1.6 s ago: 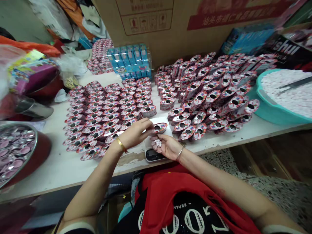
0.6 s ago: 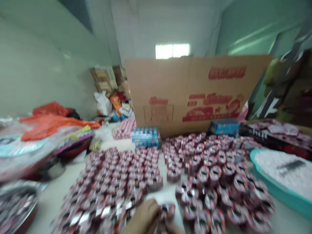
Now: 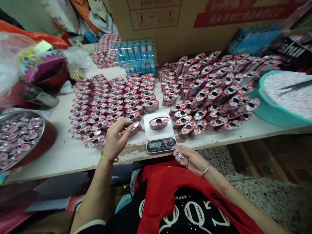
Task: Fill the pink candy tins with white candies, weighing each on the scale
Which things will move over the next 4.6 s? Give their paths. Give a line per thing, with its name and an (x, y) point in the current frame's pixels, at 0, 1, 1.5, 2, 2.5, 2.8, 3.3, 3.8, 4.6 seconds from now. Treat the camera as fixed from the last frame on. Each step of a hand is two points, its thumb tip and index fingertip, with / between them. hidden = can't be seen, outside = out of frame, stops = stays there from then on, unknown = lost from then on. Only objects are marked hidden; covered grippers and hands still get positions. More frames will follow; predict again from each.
pink oval candy tin: (158, 123) (151, 71) (107, 67) hidden hidden hidden hidden hidden hidden
pink oval candy tin: (170, 99) (170, 99) (170, 99) (170, 99) (170, 97) (168, 95) (159, 121) (157, 122) (156, 122)
handful of white candies: (180, 156) (178, 154) (182, 153) (186, 152) (191, 150) (192, 153) (185, 157) (184, 149) (158, 117)
left hand: (133, 126)/(134, 125) (150, 73)/(147, 67) (108, 69)/(106, 65) (133, 69)/(130, 69) (171, 97)/(170, 97) (168, 98)/(165, 99) (157, 125)/(156, 116) (139, 137)/(140, 131) (153, 129)/(152, 118)

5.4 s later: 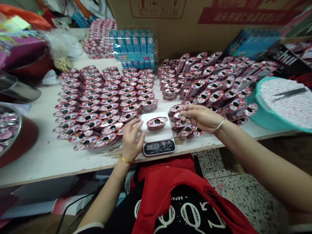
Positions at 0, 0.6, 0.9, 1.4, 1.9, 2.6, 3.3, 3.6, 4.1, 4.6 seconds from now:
pink oval candy tin: (157, 123) (159, 121) (157, 123) (157, 123) (157, 123) (157, 123) (157, 123) (158, 122) (30, 114) (34, 123)
handful of white candies: (179, 116) (178, 121) (176, 119) (173, 115) (188, 131) (180, 155) hidden hidden hidden hidden
left hand: (144, 131)/(144, 121) (162, 131)/(165, 120) (153, 127)/(155, 120) (143, 127)/(143, 120) (142, 126)/(142, 119) (158, 110)/(158, 109) (163, 112)/(159, 114) (165, 127)/(163, 116) (27, 118)/(20, 107) unknown
right hand: (180, 113)/(178, 111) (178, 121)/(176, 120) (164, 120)/(160, 119) (172, 111)/(168, 109) (189, 128)/(185, 125) (179, 147)/(177, 154) (183, 145)/(180, 152) (179, 148)/(177, 154) (173, 155)/(172, 160) (172, 155)/(171, 160)

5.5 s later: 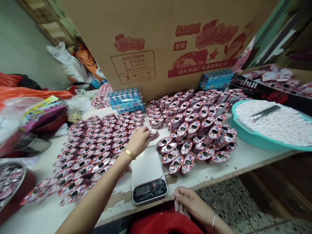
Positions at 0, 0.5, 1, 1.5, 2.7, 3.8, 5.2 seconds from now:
pink oval candy tin: (152, 135) (145, 164) (144, 165) (144, 164) (150, 136) stops
pink oval candy tin: (156, 124) (156, 124) (156, 124) (156, 124) (156, 124) (145, 163) (148, 161)
left hand: (152, 138)/(151, 139) (139, 170)/(136, 165) (126, 185)/(127, 178) (139, 180)/(135, 165) (153, 131)/(152, 128) (147, 153)/(147, 142) (144, 163)/(144, 157)
right hand: (174, 191)/(174, 200) (164, 199)/(166, 207) (162, 184)/(167, 190) (149, 161)/(149, 155) (171, 161)/(168, 163) (169, 176)/(170, 184) (168, 197)/(172, 207)

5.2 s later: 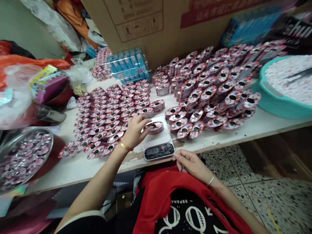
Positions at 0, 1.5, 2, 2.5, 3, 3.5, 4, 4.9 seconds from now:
pink oval candy tin: (154, 127) (153, 126) (153, 126) (153, 126) (153, 126) (153, 126) (153, 126) (156, 92)
handful of white candies: hidden hidden hidden hidden (151, 124) (151, 123) (151, 123) (185, 130)
right hand: (175, 153)/(177, 161) outside (307, 71)/(306, 74) unknown

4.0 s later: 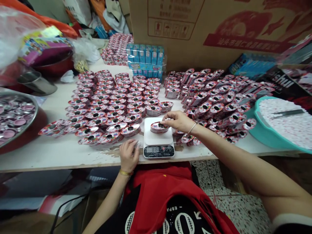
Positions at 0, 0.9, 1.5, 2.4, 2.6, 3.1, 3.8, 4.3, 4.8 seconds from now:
pink oval candy tin: (159, 127) (170, 94) (168, 96) (166, 98) stops
pink oval candy tin: (172, 93) (172, 92) (171, 91) (161, 123) (160, 125) stops
handful of white candies: (164, 121) (200, 134) (199, 133) (190, 151) (189, 153) (184, 136) (161, 120) (159, 118) (181, 122)
left hand: (138, 146)/(138, 141) (171, 97)/(174, 90) (174, 89)/(173, 89) (164, 124)/(161, 123) (163, 127)/(163, 119) (135, 150)/(134, 147) stops
right hand: (160, 123)/(163, 124) (197, 131)/(194, 138) (198, 129)/(193, 137) (188, 149)/(186, 153) (185, 151)/(182, 154) (178, 137)/(178, 138) (160, 124)/(158, 121) (159, 121)/(157, 120) (184, 121)/(185, 117)

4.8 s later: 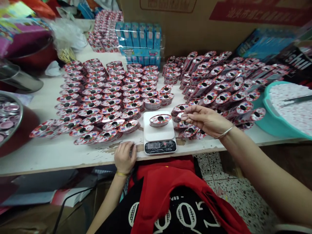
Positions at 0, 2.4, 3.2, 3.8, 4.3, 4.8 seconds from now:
pink oval candy tin: (160, 120) (160, 120) (166, 91) (161, 80) (162, 85) (162, 85)
pink oval candy tin: (171, 79) (171, 79) (171, 79) (171, 79) (173, 68) (159, 121)
handful of white candies: (184, 116) hidden (199, 134) (202, 137) (204, 140) (194, 146)
left hand: (135, 147)/(134, 143) (154, 123)/(155, 114) (165, 96)/(168, 85) (164, 79)/(166, 76) (173, 67)/(171, 68) (162, 126)/(166, 114)

